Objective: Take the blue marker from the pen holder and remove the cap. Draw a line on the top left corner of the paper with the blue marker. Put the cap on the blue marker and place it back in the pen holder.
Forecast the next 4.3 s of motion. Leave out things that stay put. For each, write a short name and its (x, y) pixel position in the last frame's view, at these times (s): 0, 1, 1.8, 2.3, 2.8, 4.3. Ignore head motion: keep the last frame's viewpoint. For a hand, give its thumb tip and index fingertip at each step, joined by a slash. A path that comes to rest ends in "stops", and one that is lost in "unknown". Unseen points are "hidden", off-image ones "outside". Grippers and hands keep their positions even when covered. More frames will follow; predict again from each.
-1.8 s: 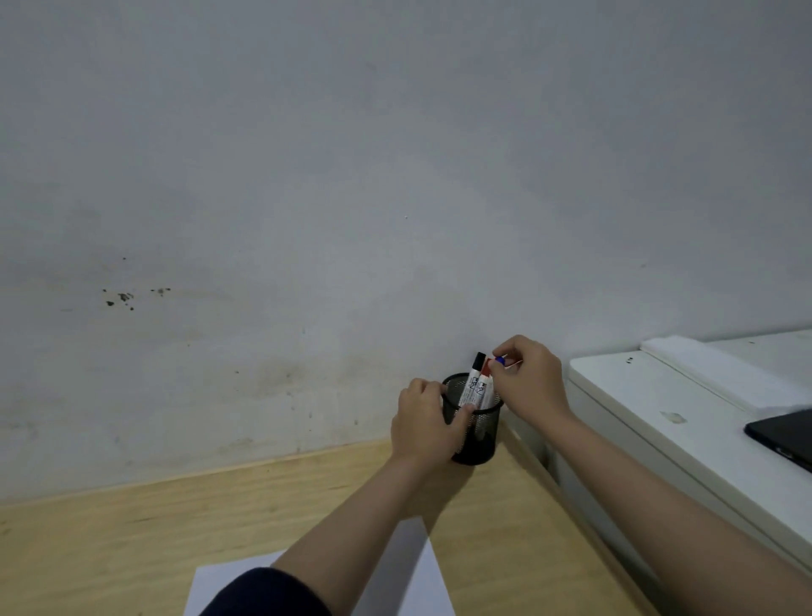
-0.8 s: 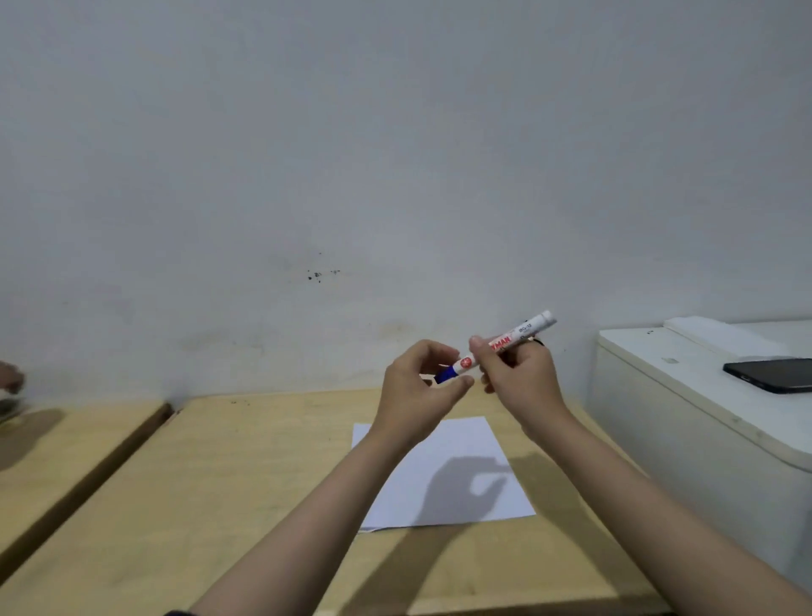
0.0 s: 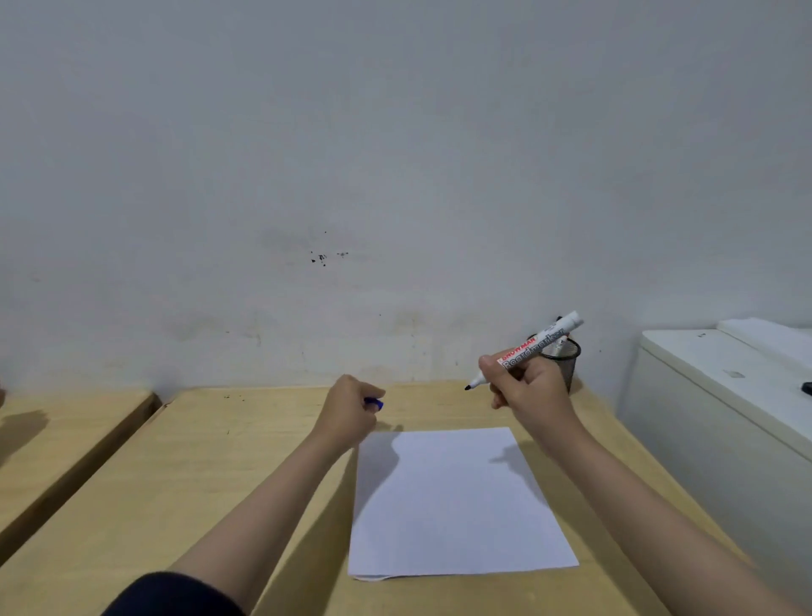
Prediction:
blue marker with white barrel: (527, 349) (409, 415) (403, 416) (415, 411) (432, 384) (596, 308)
blue marker cap: (373, 404) (351, 417) (351, 417) (350, 418) (359, 386) (624, 267)
left hand: (366, 408)/(379, 392) (368, 456)/(366, 445) (368, 455)/(364, 443) (352, 422)/(362, 413) (359, 392)/(362, 380) (550, 334)/(533, 329)
right hand: (481, 357)/(482, 371) (372, 408)/(384, 425) (366, 419)/(376, 429) (384, 397)/(381, 402) (399, 367)/(409, 384) (611, 282)/(629, 257)

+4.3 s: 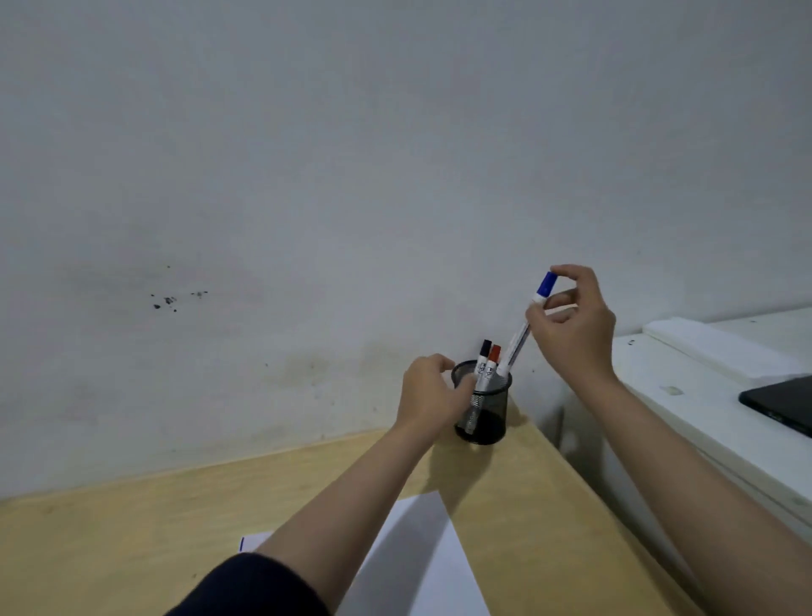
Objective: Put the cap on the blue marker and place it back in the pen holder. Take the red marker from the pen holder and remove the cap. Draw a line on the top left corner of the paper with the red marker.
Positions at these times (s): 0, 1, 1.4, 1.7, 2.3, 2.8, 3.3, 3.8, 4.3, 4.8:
blue marker with white barrel: (521, 335) (489, 388) stops
blue marker cap: (547, 285) (498, 351) stops
red marker with white barrel: (482, 386) (480, 377) (449, 379) (390, 385) (376, 480) (393, 462) (347, 490) (289, 495) stops
red marker cap: (495, 353) (486, 350) (454, 399) (376, 470) (294, 540) (198, 549) (190, 556) (183, 561) stops
left hand: (473, 371)/(454, 364) (474, 376)/(465, 381) (448, 376)/(460, 396) (386, 428)/(391, 436) (283, 558)/(291, 560) (197, 551)/(207, 549) (201, 560)/(209, 537) (234, 608)/(238, 605) (233, 607)/(238, 598) (236, 605)/(238, 596)
right hand: (534, 303)/(550, 272) (481, 347)/(485, 345) (444, 410)/(445, 400) (416, 436)/(426, 401) (313, 478)/(313, 525) (343, 455)/(335, 479) (299, 504)/(300, 518) (229, 501)/(254, 514) (257, 505)/(272, 528) (260, 515)/(268, 532)

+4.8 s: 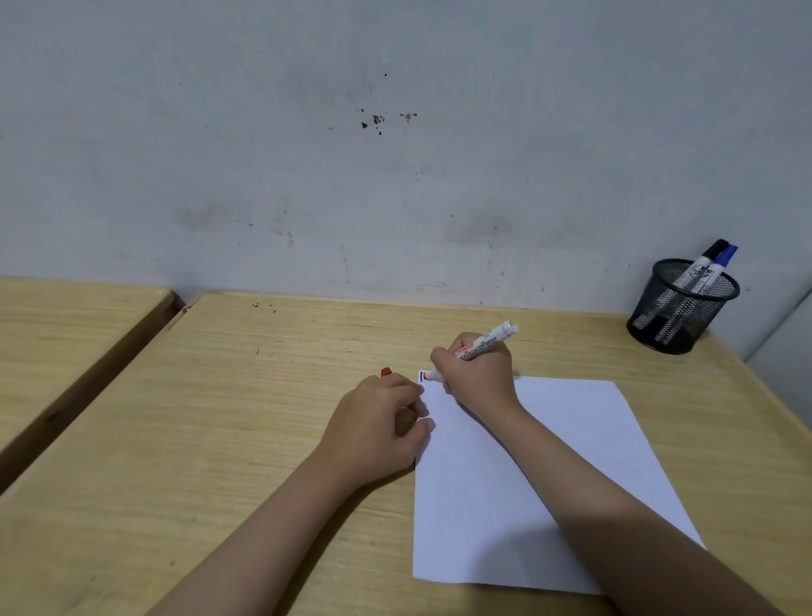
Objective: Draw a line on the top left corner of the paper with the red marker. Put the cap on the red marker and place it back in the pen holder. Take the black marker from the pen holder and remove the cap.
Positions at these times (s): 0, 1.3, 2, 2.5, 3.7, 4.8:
red marker with white barrel: (475, 349) (590, 335) (642, 365) outside (702, 298) (702, 298)
red marker cap: (386, 372) (474, 365) (580, 313) outside hidden (736, 258)
black marker with white barrel: (679, 286) (679, 286) (679, 286) (679, 286) (693, 267) (631, 297)
black marker cap: (716, 249) (716, 249) (716, 249) (716, 249) (715, 226) (527, 363)
left hand: (431, 419)/(427, 413) (469, 370)/(472, 348) (578, 313)/(584, 285) (733, 271)/(711, 246) (708, 278)/(686, 274) (571, 373)/(570, 348)
right hand: (439, 355)/(448, 371) (503, 304)/(537, 354) (640, 342)/(675, 327) outside (710, 228)/(713, 225) (624, 279)/(615, 292)

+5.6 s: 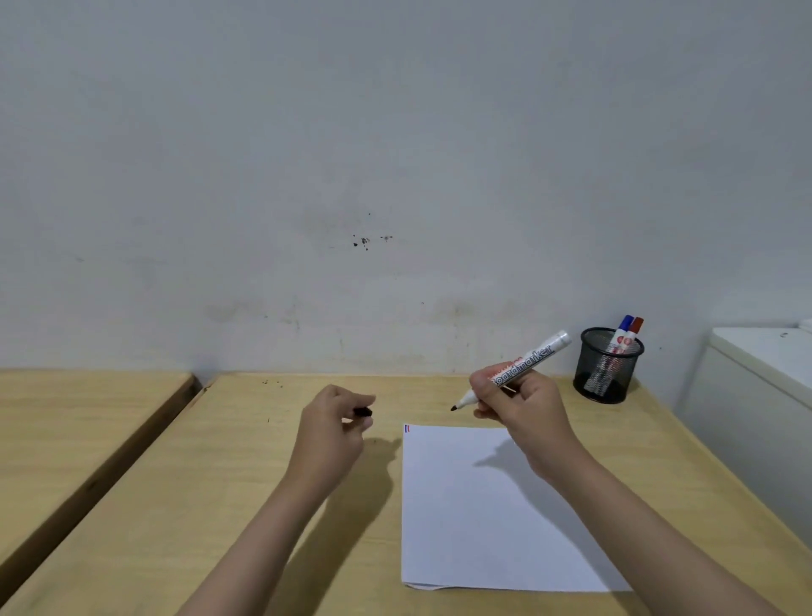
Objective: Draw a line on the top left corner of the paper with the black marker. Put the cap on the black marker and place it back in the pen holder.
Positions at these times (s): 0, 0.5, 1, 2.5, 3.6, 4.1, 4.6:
black marker with white barrel: (514, 370) (482, 403) (461, 401) (452, 409) (504, 388) (518, 406) (506, 389)
black marker cap: (363, 411) (376, 442) (378, 435) (378, 435) (417, 398) (430, 409) (481, 364)
left hand: (362, 419)/(373, 398) (368, 456)/(371, 413) (424, 467)/(415, 471) (422, 464)/(410, 455) (418, 407)/(418, 391) (437, 411)/(434, 391) (495, 370)/(494, 355)
right hand: (471, 378)/(474, 382) (445, 410)/(447, 411) (418, 395)/(433, 401) (424, 414)/(437, 416) (449, 358)/(476, 392) (446, 370)/(487, 402) (512, 391)/(538, 377)

